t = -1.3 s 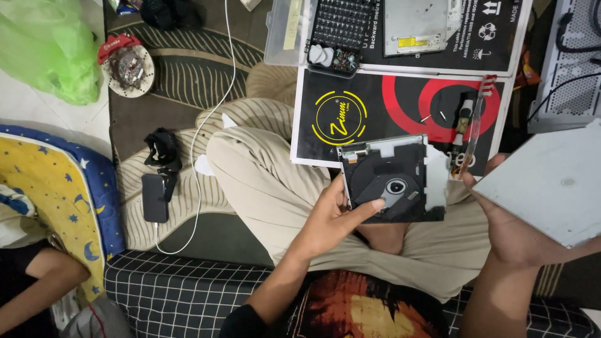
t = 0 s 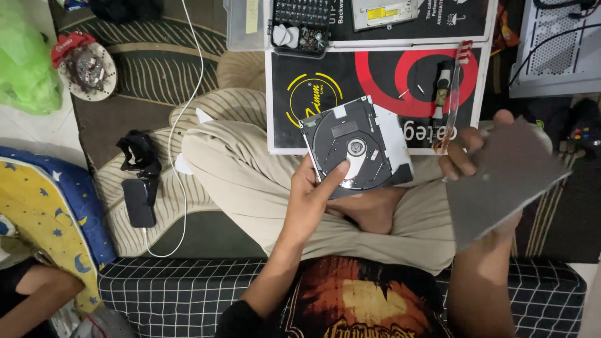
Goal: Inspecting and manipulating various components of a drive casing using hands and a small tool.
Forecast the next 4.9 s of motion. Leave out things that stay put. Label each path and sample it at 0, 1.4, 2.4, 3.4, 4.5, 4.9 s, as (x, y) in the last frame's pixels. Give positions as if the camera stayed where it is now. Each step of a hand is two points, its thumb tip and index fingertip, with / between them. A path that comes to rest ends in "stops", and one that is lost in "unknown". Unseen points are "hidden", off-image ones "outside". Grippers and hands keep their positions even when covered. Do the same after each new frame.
slim optical drive body: (357, 148) (375, 162) (375, 189) (364, 184) stops
silver metal drive cover: (502, 180) (382, 161) (380, 196) (366, 189) (352, 187) (353, 188)
left hand: (344, 165)/(343, 143) (352, 174)/(362, 148) (342, 208)/(342, 218) (328, 187)/(342, 184) (328, 172)/(345, 155) (330, 174)/(342, 153)
right hand: (517, 146)/(499, 119) (421, 147)/(420, 124) (422, 193)/(430, 173) (414, 185)/(408, 168) (378, 218)/(394, 208) (374, 211)/(396, 208)

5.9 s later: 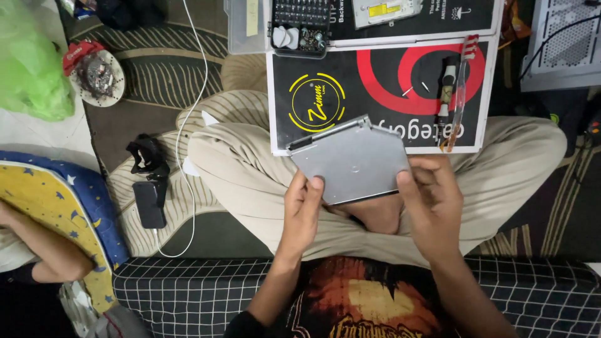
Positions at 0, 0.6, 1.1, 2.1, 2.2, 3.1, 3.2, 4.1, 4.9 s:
slim optical drive body: (351, 160) (349, 169) (349, 181) (339, 156) (339, 157) (336, 159) (337, 158) (346, 167) (387, 182)
silver metal drive cover: (352, 164) (349, 173) (345, 185) (337, 163) (337, 164) (337, 160) (338, 160) (346, 164) (389, 185)
left hand: (315, 179)/(314, 155) (313, 185)/(308, 159) (316, 180)/(328, 171) (282, 169)/(322, 142) (286, 169)/(324, 141) (309, 167)/(318, 171) (312, 166)/(319, 174) (321, 169)/(322, 164) (369, 199)/(370, 178)
right hand: (406, 172)/(409, 159) (384, 186)/(413, 169) (382, 208)/(409, 198) (371, 179)/(404, 168) (378, 178)/(404, 170) (389, 165)/(386, 160) (386, 164)/(382, 156) (385, 167)/(376, 173) (411, 180)/(414, 159)

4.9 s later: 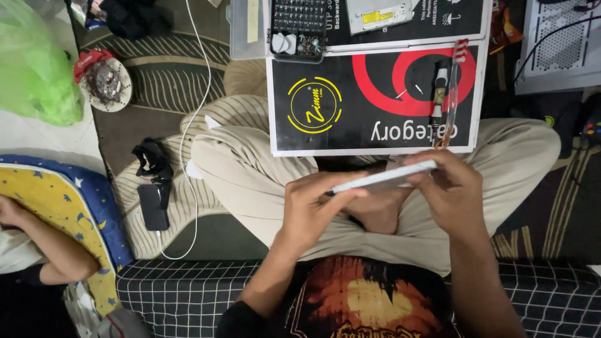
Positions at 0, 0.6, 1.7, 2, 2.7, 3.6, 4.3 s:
slim optical drive body: (383, 177) (408, 194) (376, 185) (369, 178) (368, 174) (351, 114) (352, 108)
silver metal drive cover: (385, 180) (410, 195) (380, 187) (370, 179) (368, 174) (351, 114) (352, 108)
precision screwdriver: (439, 95) (439, 95) (439, 95) (439, 95) (439, 95) (462, 63) outside
left hand: (365, 194)/(365, 173) (371, 205)/(374, 187) (352, 195)/(344, 164) (350, 187)/(329, 143) (340, 181)/(317, 128) (324, 98)/(320, 79) (339, 97)/(318, 72)
right hand: (407, 176)/(410, 157) (438, 182)/(441, 177) (422, 181)/(413, 167) (403, 158)/(393, 151) (398, 149)/(390, 143) (459, 53)/(463, 61) outside

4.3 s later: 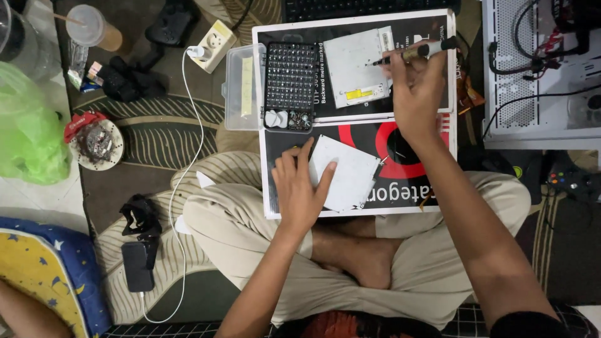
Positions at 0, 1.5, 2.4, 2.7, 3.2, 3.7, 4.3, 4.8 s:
precision screwdriver: (415, 53) (385, 157) (382, 161) (423, 159) (414, 155) (445, 146) (413, 131) (402, 128)
left hand: (333, 164)/(311, 140) (341, 181)/(338, 176) (343, 185)/(338, 175) (349, 184)/(327, 157) (349, 178)/(324, 144) (370, 199)/(334, 149) (373, 197)/(359, 157) (368, 206)/(345, 158)
right hand: (395, 58)/(410, 47) (373, 160)/(431, 135) (368, 165)/(422, 142) (408, 158)/(474, 150) (406, 157)/(442, 142) (433, 145)/(489, 123) (407, 133)/(417, 96) (398, 132)/(417, 91)

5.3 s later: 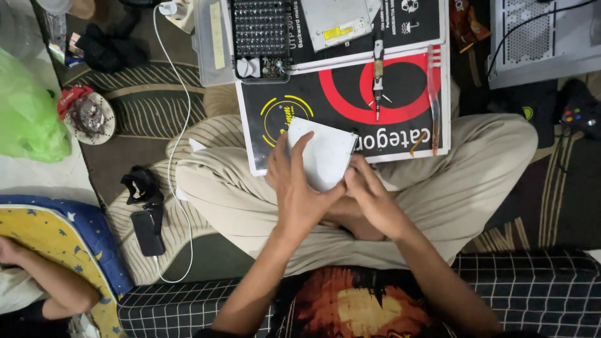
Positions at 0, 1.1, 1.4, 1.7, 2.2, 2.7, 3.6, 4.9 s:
silver metal drive cover: (321, 154) (327, 143) (330, 135) (330, 128) (322, 122) (321, 118) stops
precision screwdriver: (378, 69) (378, 69) (378, 69) (378, 69) (378, 69) (392, 72) (403, 94) (394, 101)
left hand: (346, 183)/(310, 132) (346, 180)/(326, 130) (341, 178)/(332, 123) (343, 166)/(344, 123) (339, 153)/(342, 121) (339, 150)/(339, 118) (337, 148)/(338, 117) (337, 147)/(342, 125)
right hand: (346, 170)/(343, 161) (350, 153)/(346, 142) (346, 153)/(341, 145) (348, 152)/(348, 139) (384, 72)/(402, 54) (393, 62)/(409, 23) (397, 93)/(443, 70) (382, 103)/(424, 82)

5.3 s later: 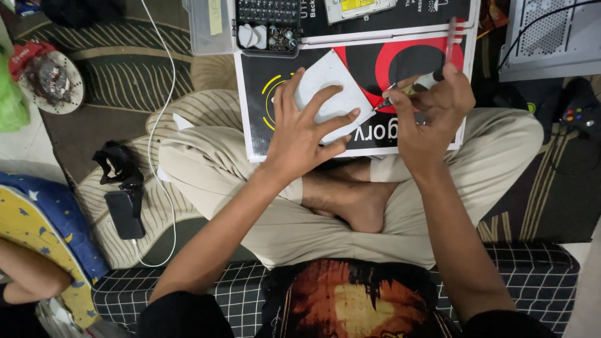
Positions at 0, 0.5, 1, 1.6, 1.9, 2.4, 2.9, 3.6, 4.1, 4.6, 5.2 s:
precision screwdriver: (415, 87) (406, 88) (395, 89) (392, 95) (393, 96) (390, 109) (391, 104) (397, 105) (395, 103) (404, 97) (402, 100)
right hand: (397, 90)/(446, 70) (388, 91)/(434, 73) (378, 94)/(412, 73) (373, 107)/(405, 81) (388, 107)/(407, 84) (369, 120)/(392, 115) (379, 113)/(397, 94) (379, 114)/(408, 96) (374, 113)/(409, 90) (377, 113)/(410, 85) (377, 110)/(417, 84)

